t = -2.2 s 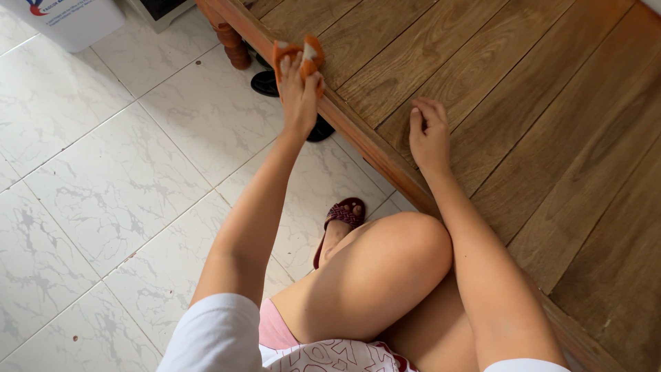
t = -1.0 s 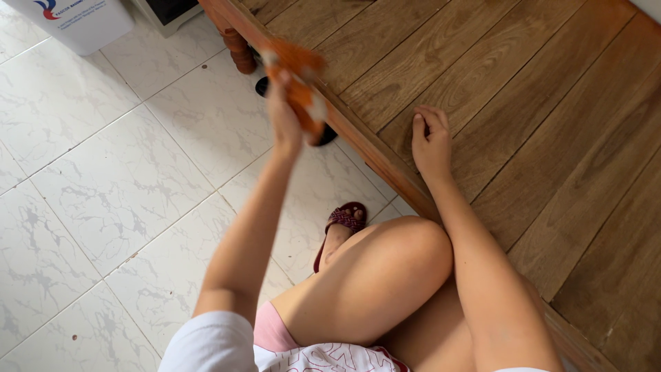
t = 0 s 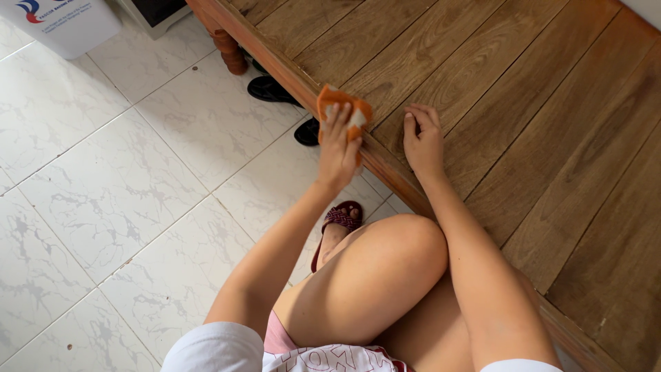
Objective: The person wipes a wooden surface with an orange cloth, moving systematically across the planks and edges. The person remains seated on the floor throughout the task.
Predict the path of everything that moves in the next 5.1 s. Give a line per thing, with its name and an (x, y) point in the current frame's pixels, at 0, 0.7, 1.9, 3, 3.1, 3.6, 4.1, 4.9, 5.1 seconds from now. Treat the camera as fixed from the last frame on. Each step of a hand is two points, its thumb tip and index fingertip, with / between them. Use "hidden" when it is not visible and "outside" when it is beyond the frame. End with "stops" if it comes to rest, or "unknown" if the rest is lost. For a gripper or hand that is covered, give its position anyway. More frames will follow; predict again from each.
orange cloth with white spots: (344, 113) (350, 132) (291, 68) (323, 100) (325, 101) (331, 109) (343, 120) (252, 37) (275, 49)
left hand: (356, 138)/(352, 112) (340, 132)/(354, 134) (302, 85)/(293, 58) (334, 121)/(326, 93) (336, 121)/(329, 93) (342, 128)/(336, 101) (353, 142)/(347, 113) (259, 42)/(253, 24) (287, 63)/(276, 37)

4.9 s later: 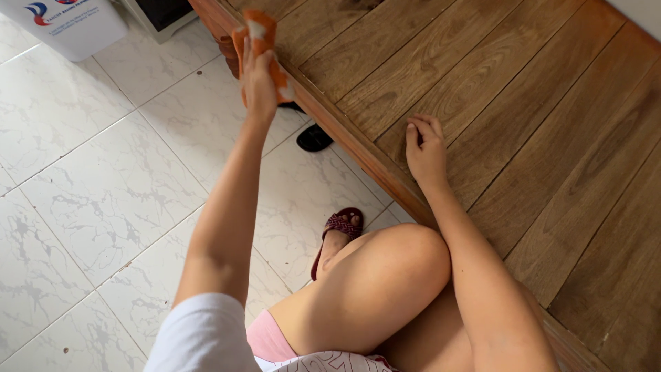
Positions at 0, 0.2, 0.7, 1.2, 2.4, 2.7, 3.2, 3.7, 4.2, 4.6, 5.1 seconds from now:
orange cloth with white spots: (259, 50) (281, 61) (313, 100) (338, 123) (359, 148) (362, 148) (430, 92) (362, 113) (372, 102) (403, 67) (437, 46)
left hand: (266, 55)/(260, 37) (293, 75)/(282, 49) (324, 117)/(317, 90) (350, 144)/(344, 116) (371, 164)/(372, 149) (367, 146)/(372, 141) (440, 40)/(469, 67) (316, 91)/(317, 92) (323, 91)/(309, 102) (295, 92)/(292, 103) (300, 92)/(295, 104)
right hand: (411, 125)/(407, 120) (411, 126)/(407, 121) (410, 128)/(406, 123) (410, 127)/(406, 123) (408, 127)/(405, 122) (408, 129)/(404, 124) (449, 84)/(438, 63) (375, 106)/(379, 79) (352, 123)/(347, 100) (387, 70)/(387, 55) (419, 44)/(424, 32)

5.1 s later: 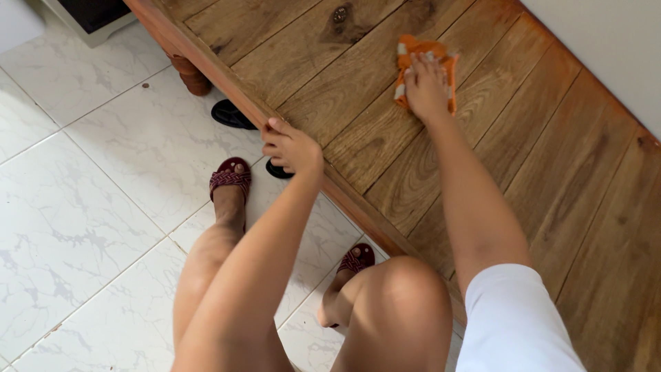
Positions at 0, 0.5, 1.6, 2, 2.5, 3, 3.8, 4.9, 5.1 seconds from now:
orange cloth with white spots: (426, 72) (368, 172) (470, 101) (468, 102) (469, 99) (459, 117) (424, 210) (492, 133) (487, 142)
left hand: (274, 121)/(267, 128) (308, 113)/(272, 91) (332, 184)/(321, 119) (342, 185)/(333, 117) unknown
right hand: (408, 69)/(412, 54) (361, 187)/(347, 171) (455, 96)/(460, 79) (453, 97)/(459, 82) (452, 94)/(458, 78) (439, 116)/(447, 98) (407, 234)/(403, 206) (477, 129)/(483, 113) (471, 139)/(479, 123)

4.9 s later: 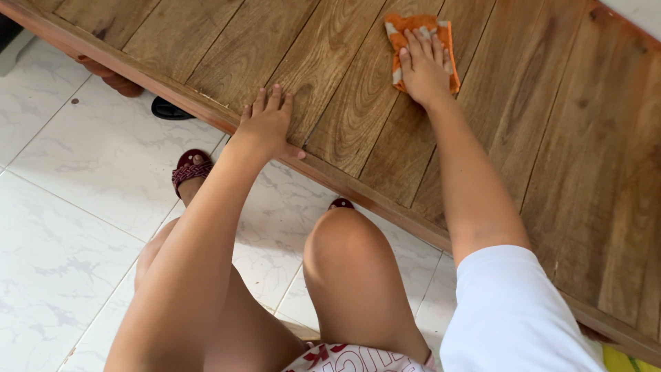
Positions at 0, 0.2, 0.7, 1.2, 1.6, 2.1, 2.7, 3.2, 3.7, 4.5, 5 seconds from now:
orange cloth with white spots: (421, 52) (418, 62) (389, 121) (357, 129) (371, 120) (387, 45) (390, 66) (295, 55) outside outside (233, 34)
left hand: (299, 162)/(288, 93) (300, 163)/(287, 92) (297, 163)/(289, 94) (312, 157)/(297, 94) (293, 162)/(278, 92) (298, 147)/(281, 77) (277, 79)/(247, 19) (239, 36)/(231, 13) (240, 31)/(229, 13) (241, 26)/(230, 12) (199, 1)/outside
right hand: (403, 52)/(409, 33) (400, 64)/(407, 45) (374, 136)/(369, 115) (344, 141)/(352, 106) (344, 126)/(350, 96) (360, 42)/(369, 16) (378, 58)/(385, 37) (276, 74)/(264, 54) outside outside (228, 82)/(205, 42)

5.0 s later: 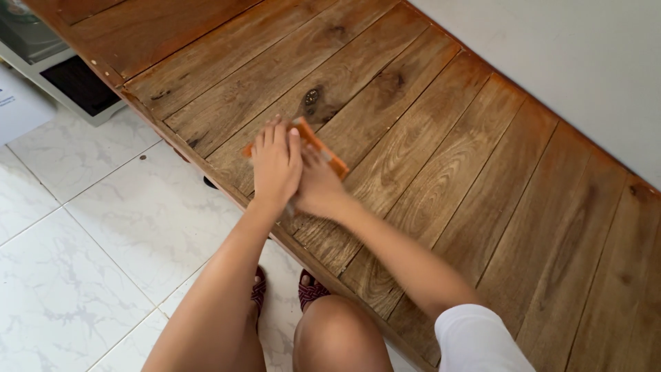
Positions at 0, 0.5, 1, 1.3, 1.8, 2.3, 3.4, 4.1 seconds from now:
orange cloth with white spots: (308, 153) (325, 115) (385, 57) (372, 60) (289, 91) (216, 152) (359, 45) (262, 63)
left hand: (294, 135)/(289, 120) (281, 136)/(273, 130) (273, 142)/(267, 132) (275, 139)/(265, 127) (200, 108)/(205, 103) (117, 105)/(149, 94) (186, 129)/(167, 123) (187, 129)/(174, 128)
right hand: (293, 189)/(283, 154) (307, 124)/(302, 104) (367, 54)/(375, 40) (353, 60)/(359, 45) (267, 100)/(266, 78) (196, 172)/(186, 156) (363, 41)/(367, 18) (255, 70)/(248, 53)

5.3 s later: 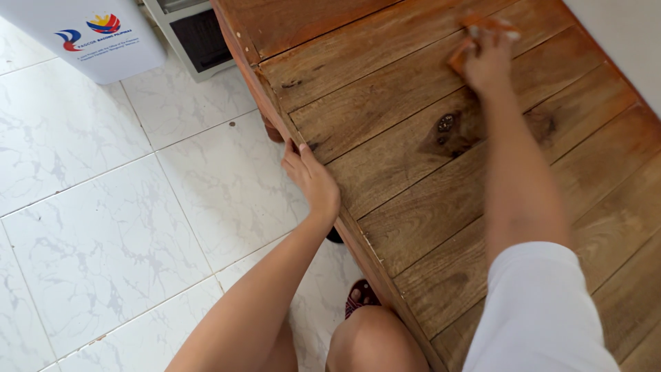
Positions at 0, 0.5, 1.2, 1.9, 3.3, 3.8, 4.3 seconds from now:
orange cloth with white spots: (482, 41) (290, 55) (498, 94) (368, 151) (514, 150) (379, 248) (560, 224)
left hand: (303, 147)/(288, 140) (295, 153)/(290, 143) (293, 170)/(297, 167) (289, 175)/(311, 165) (344, 181)/(308, 190) (318, 170)/(293, 165) (434, 261)/(430, 222)
right hand: (472, 45)/(483, 26) (286, 70)/(278, 44) (493, 97)/(498, 75) (369, 166)/(357, 141) (511, 162)/(517, 138) (382, 266)/(372, 249) (578, 233)/(579, 209)

